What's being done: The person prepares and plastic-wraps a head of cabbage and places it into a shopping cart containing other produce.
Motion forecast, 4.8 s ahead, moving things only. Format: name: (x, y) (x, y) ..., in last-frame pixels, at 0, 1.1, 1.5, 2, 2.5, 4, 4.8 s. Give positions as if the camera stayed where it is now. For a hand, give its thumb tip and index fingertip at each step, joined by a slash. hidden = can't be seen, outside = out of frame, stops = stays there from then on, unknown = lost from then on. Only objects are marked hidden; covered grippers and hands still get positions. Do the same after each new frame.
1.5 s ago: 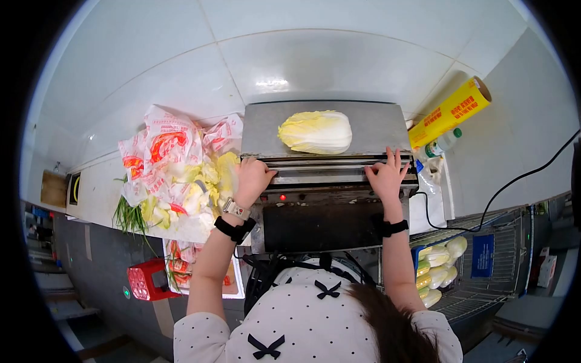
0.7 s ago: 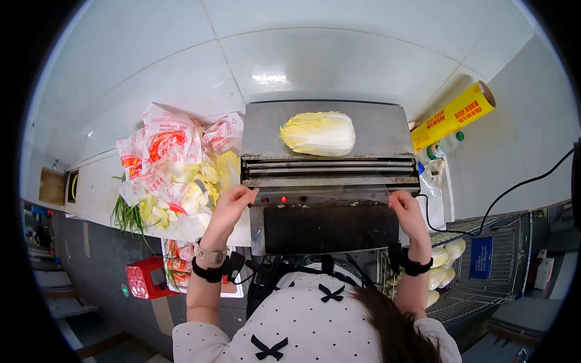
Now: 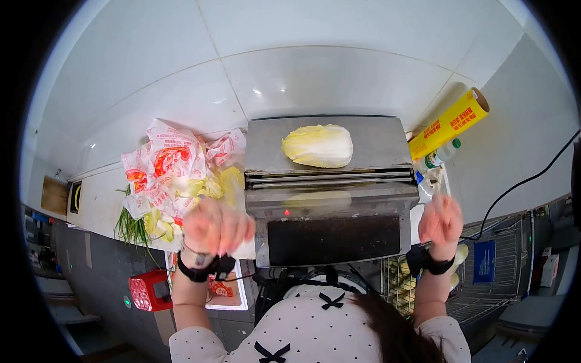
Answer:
napa cabbage: (318, 146) (322, 147) (326, 161) (326, 221) (315, 268) (340, 278) (352, 280)
clear plastic wrap sheet: (329, 201) (322, 150) (326, 163) (326, 219) (315, 267) (326, 273) (346, 275)
left hand: (207, 213)/(207, 239) (301, 163)/(300, 124) (308, 166)/(306, 142) (310, 209)/(304, 216) (306, 246)/(302, 270) (291, 263)/(293, 254) (326, 262)/(325, 260)
right hand: (448, 198)/(439, 212) (344, 166)/(338, 123) (349, 173)/(345, 136) (358, 212)/(353, 206) (348, 253)/(329, 264) (334, 250)/(318, 261) (351, 251)/(331, 260)

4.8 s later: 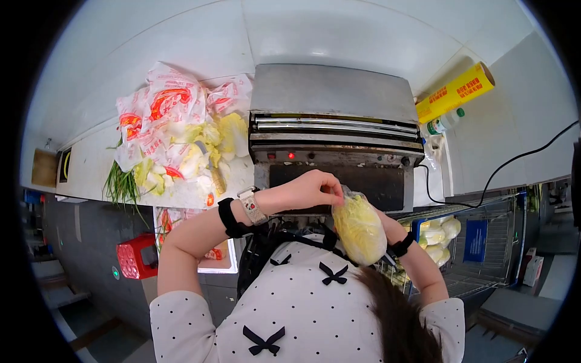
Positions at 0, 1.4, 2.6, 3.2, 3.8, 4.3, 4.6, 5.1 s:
napa cabbage: (360, 229) (376, 231) (359, 240) (349, 225) (352, 224) (351, 225) stops
clear plastic wrap sheet: (357, 220) (375, 225) (359, 240) (349, 225) (367, 216) (374, 220) stops
left hand: (339, 200)/(337, 199) (380, 186)/(376, 184) (367, 213)/(360, 212) (372, 197)/(364, 206) (351, 193)/(357, 208) (356, 208)/(358, 208) (348, 217)/(356, 205) (347, 217)/(356, 211)
right hand: (360, 197)/(338, 206) (378, 208)/(358, 209) (411, 203)/(381, 187) (366, 171)/(348, 184) (398, 247)/(406, 229) (387, 229)/(394, 228) (400, 214)/(406, 214) (392, 242)/(401, 233)

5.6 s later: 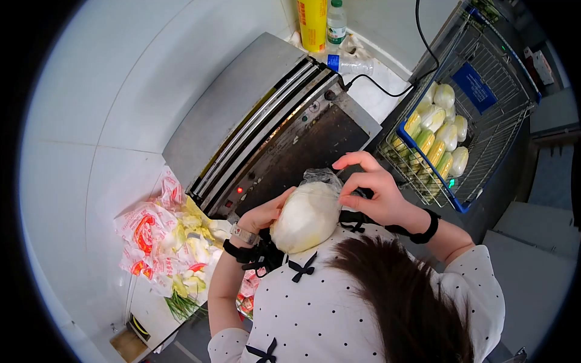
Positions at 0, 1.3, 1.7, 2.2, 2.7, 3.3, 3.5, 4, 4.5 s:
napa cabbage: (306, 218) (306, 221) (307, 226) (305, 227) (307, 228) (299, 226) (299, 230) (306, 236) (310, 236)
clear plastic wrap sheet: (320, 195) (325, 195) (326, 199) (325, 204) (335, 204) (316, 203) (315, 204) (338, 224) (337, 211)
left hand: (296, 219)/(310, 189) (296, 221)/(309, 192) (289, 231)/(311, 200) (287, 232)/(308, 200) (286, 237)/(305, 202) (288, 206)/(300, 198) (294, 204)/(309, 191) (299, 223)/(308, 201) (305, 210)/(315, 201)
right hand: (344, 201)/(347, 196) (336, 153)/(336, 159) (338, 181)/(328, 178) (347, 229)/(351, 210) (360, 206)/(367, 201) (323, 188)/(327, 189) (334, 214)/(337, 206) (363, 233)/(367, 220) (342, 224)/(342, 211)

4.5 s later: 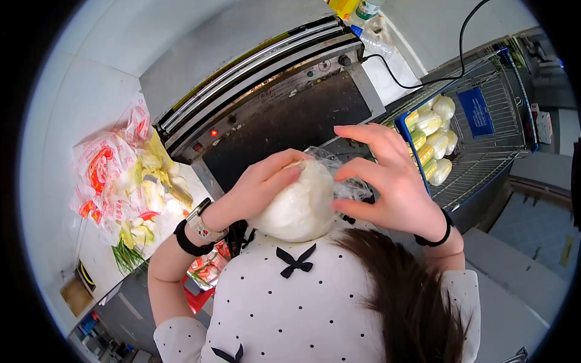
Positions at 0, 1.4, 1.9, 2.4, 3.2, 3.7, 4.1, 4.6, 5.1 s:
napa cabbage: (295, 202) (286, 191) (285, 186) (285, 187) (288, 189) (292, 187) (302, 193) (295, 189) (299, 195)
clear plastic wrap sheet: (334, 180) (326, 163) (323, 154) (335, 158) (333, 161) (326, 164) (318, 160) (289, 172) (296, 193)
left hand: (297, 169)/(309, 162) (290, 154)/(302, 154) (293, 142)/(308, 155) (295, 143)/(311, 157) (302, 148)/(321, 145) (293, 145)/(313, 152) (301, 197)/(317, 160) (289, 181)/(286, 160) (298, 200)/(321, 160)
right hand: (348, 196)/(355, 180) (357, 154)/(365, 147) (352, 120)/(358, 118) (352, 120)/(354, 122) (353, 158)/(358, 152) (338, 135)/(347, 129) (314, 104)/(315, 99) (261, 133)/(263, 129) (270, 162)/(264, 161)

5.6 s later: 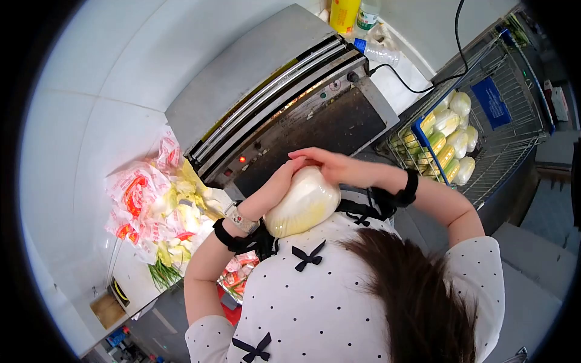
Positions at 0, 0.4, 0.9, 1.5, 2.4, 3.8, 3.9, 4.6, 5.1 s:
napa cabbage: (303, 202) (299, 201) (322, 154) (332, 170) (488, 148) (497, 162) (470, 172) (501, 174) (492, 182)
clear plastic wrap sheet: (303, 202) (299, 201) (322, 154) (332, 170) (488, 148) (497, 162) (470, 172) (501, 174) (502, 181)
left hand: (302, 162)/(323, 165) (304, 152)/(315, 175) (232, 117)/(285, 116) (297, 112)/(340, 118) (481, 104)/(487, 117) (495, 126)/(503, 150) (473, 133)/(478, 150) (504, 137)/(500, 167) (497, 140)/(492, 171)
right hand: (317, 180)/(294, 153) (329, 221)/(304, 162) (381, 154)/(336, 145) (382, 182)/(364, 142) (495, 161)/(495, 141) (539, 162)/(521, 130) (535, 159)/(516, 126) (520, 165)/(521, 158) (510, 182)/(516, 177)

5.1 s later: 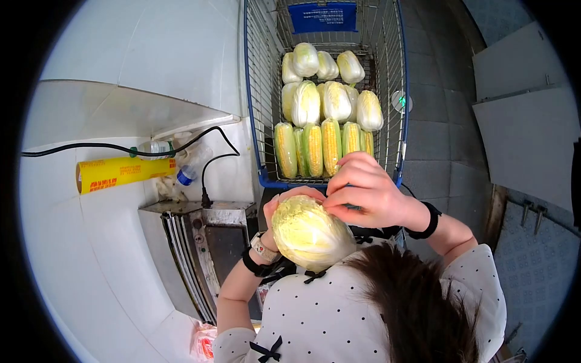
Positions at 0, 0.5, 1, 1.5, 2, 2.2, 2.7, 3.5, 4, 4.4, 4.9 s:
napa cabbage: (312, 233) (316, 239) (318, 243) (320, 243) (315, 242) (315, 242) (314, 251) (314, 243) (306, 243) (299, 241) (299, 226)
clear plastic wrap sheet: (315, 229) (319, 235) (323, 238) (321, 239) (315, 242) (319, 240) (321, 245) (314, 243) (306, 243) (299, 241) (299, 226)
left hand: (268, 190)/(320, 194) (271, 200)/(324, 202) (275, 203)/(324, 202) (282, 200)/(335, 216) (274, 208)/(327, 217) (270, 208)/(320, 208) (263, 228)/(317, 212) (258, 219)/(319, 216) (247, 217)/(306, 221) (245, 210)/(303, 207) (262, 183)/(294, 185)
right hand: (334, 208)/(329, 201) (332, 210)/(330, 203) (333, 201)/(333, 202) (320, 214)/(306, 207) (326, 171)/(312, 168) (333, 232)/(328, 214) (336, 226)/(344, 219) (332, 186)/(326, 182) (331, 200)/(323, 200) (326, 246)/(305, 215) (319, 241)/(307, 210)

